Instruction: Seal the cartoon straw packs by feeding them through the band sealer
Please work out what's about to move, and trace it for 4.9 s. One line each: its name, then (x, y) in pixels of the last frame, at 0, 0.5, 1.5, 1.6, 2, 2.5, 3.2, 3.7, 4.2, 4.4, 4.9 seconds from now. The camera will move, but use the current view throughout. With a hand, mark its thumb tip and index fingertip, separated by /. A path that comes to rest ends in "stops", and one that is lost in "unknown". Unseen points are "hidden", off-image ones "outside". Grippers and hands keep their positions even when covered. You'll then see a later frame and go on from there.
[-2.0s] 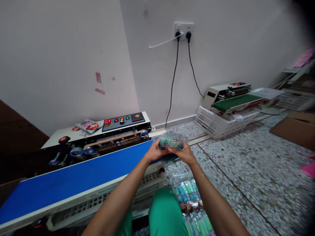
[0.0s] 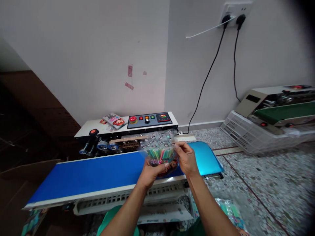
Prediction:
bunch of cartoon straw packs: (160, 152) (157, 152) (149, 150) stops
cartoon straw pack: hidden (173, 140) (192, 153) (190, 151) (172, 153) (133, 160) (133, 160) hidden hidden hidden hidden
cartoon straw pack: hidden hidden hidden hidden hidden (182, 147) (171, 152) (132, 159) (132, 159) (132, 159) hidden
cartoon straw pack: hidden hidden hidden hidden hidden hidden hidden hidden (173, 138) (184, 143) (178, 151)
left hand: (170, 164)/(168, 157) (168, 162)/(164, 153) (160, 159)/(156, 154) (159, 159)/(155, 152) (159, 159)/(154, 150) (159, 160)/(155, 152) (159, 160)/(155, 153) (160, 162)/(157, 155) (161, 161)/(158, 152) stops
right hand: (175, 146)/(175, 147) (179, 142)/(176, 142) (196, 144)/(193, 146) (194, 144)/(191, 146) (176, 142)/(175, 142) (190, 138)/(186, 139) (175, 140)/(174, 141) (164, 151)/(166, 151) (179, 140)/(176, 140) (189, 140)/(187, 143) (182, 146)/(180, 148)

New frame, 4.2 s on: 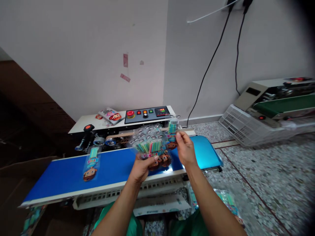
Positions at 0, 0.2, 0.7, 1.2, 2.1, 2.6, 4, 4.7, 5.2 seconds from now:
cartoon straw pack: (173, 133) (184, 138) (177, 145) (150, 151) (71, 168) hidden hidden hidden hidden
cartoon straw pack: hidden hidden hidden hidden (185, 148) (168, 152) (168, 152) hidden hidden
cartoon straw pack: hidden hidden hidden hidden hidden hidden (180, 147) (130, 156) (130, 156)
cartoon straw pack: hidden hidden hidden hidden hidden hidden hidden (185, 138) (175, 144)
right hand: (178, 135)/(175, 135) (188, 135)/(186, 137) (181, 141)/(179, 143) (170, 143)/(164, 140) (186, 138)/(187, 142) (170, 138)/(168, 137) (185, 139)/(184, 139) (190, 134)/(187, 134) (179, 138)/(179, 139)

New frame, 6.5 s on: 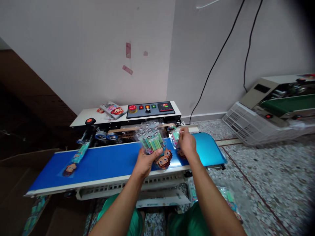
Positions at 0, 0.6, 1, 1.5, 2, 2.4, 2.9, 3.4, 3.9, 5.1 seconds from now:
bunch of cartoon straw packs: (154, 143) (154, 143) (153, 143) (153, 144) (151, 143) (152, 142) (155, 142) (155, 144) (157, 145) (158, 147)
cartoon straw pack: (177, 142) (134, 151) (134, 151) (134, 151) hidden hidden hidden hidden hidden hidden
cartoon straw pack: hidden (172, 139) (187, 144) (159, 148) (123, 153) (123, 153) (123, 153) hidden hidden hidden
cartoon straw pack: hidden hidden hidden hidden (176, 139) (190, 139) (174, 145) (134, 150) (134, 150) hidden
cartoon straw pack: hidden hidden hidden hidden hidden hidden hidden hidden (179, 141) (88, 159)
right hand: (181, 132)/(181, 131) (181, 131)/(178, 132) (192, 136)/(191, 136) (166, 143)/(168, 138) (181, 137)/(182, 138) (194, 138)/(196, 137) (179, 138)/(179, 136) unknown

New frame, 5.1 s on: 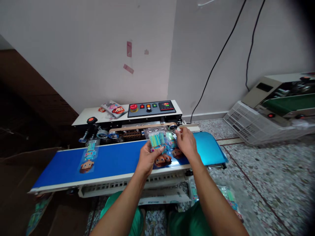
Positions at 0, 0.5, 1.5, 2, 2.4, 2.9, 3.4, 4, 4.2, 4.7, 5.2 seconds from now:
cartoon straw pack: (174, 145) (134, 150) (134, 150) hidden hidden hidden hidden hidden hidden hidden hidden
cartoon straw pack: hidden (183, 138) (141, 146) (141, 146) (141, 146) hidden hidden hidden hidden hidden hidden
cartoon straw pack: hidden hidden (176, 136) (181, 142) (150, 140) (150, 140) (150, 140) hidden hidden hidden hidden
cartoon straw pack: hidden hidden hidden (156, 148) (160, 147) (183, 141) (169, 196) (169, 196) (169, 196) hidden hidden
left hand: (164, 148)/(160, 141) (163, 147)/(160, 142) (162, 146)/(160, 140) (160, 143)/(161, 141) (163, 145)/(164, 139) (162, 144)/(164, 139) (181, 163)/(180, 154) (243, 222)/(239, 210) (243, 222)/(240, 212) (240, 217)/(242, 212) (243, 218)/(244, 213)
right hand: (177, 131)/(178, 129) (190, 131)/(186, 133) (181, 136)/(177, 135) (185, 135)/(184, 136) (170, 143)/(166, 144) (189, 136)/(189, 138) (235, 154)/(227, 151) outside outside outside unknown

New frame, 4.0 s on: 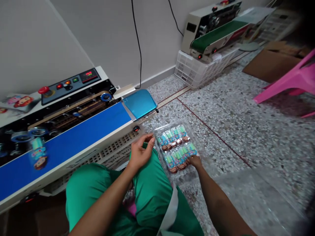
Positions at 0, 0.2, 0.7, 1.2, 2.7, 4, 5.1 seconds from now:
bunch of cartoon straw packs: (180, 158) (180, 158) (179, 157) hidden (182, 156) (169, 141) (109, 99)
left hand: (154, 140)/(154, 135) (155, 140)/(156, 136) (156, 139)/(157, 135) (157, 138)/(159, 135) (155, 139)/(157, 136) (162, 159)/(155, 124) (123, 112)/(121, 102)

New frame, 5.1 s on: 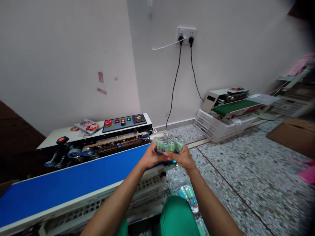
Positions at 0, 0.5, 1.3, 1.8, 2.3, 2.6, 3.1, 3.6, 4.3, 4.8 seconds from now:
bunch of cartoon straw packs: (168, 146) (138, 144) (132, 144) (127, 146) (130, 148) (129, 149) (132, 149) (133, 150) (128, 149) (129, 151)
cartoon straw pack: hidden hidden (153, 133) (158, 145) (131, 153) (107, 160) (107, 160) (107, 160) hidden hidden
cartoon straw pack: hidden hidden hidden hidden hidden hidden hidden (151, 136) (153, 146) (127, 154)
left hand: (172, 159)/(169, 148) (142, 150)/(136, 142) (137, 150)/(134, 145) (132, 153)/(128, 147) (135, 154)/(131, 148) (135, 153)/(132, 147) (137, 153)/(134, 146) (138, 154)/(136, 147) (132, 152)/(129, 147) (135, 154)/(131, 148)
right hand: (166, 153)/(166, 147) (149, 139)/(143, 137) (156, 133)/(155, 132) (157, 139)/(159, 141) (140, 140)/(139, 140) (148, 136)/(146, 136) (144, 139)/(145, 140) (159, 130)/(160, 131) (155, 139)/(156, 140) (144, 135)/(143, 135)

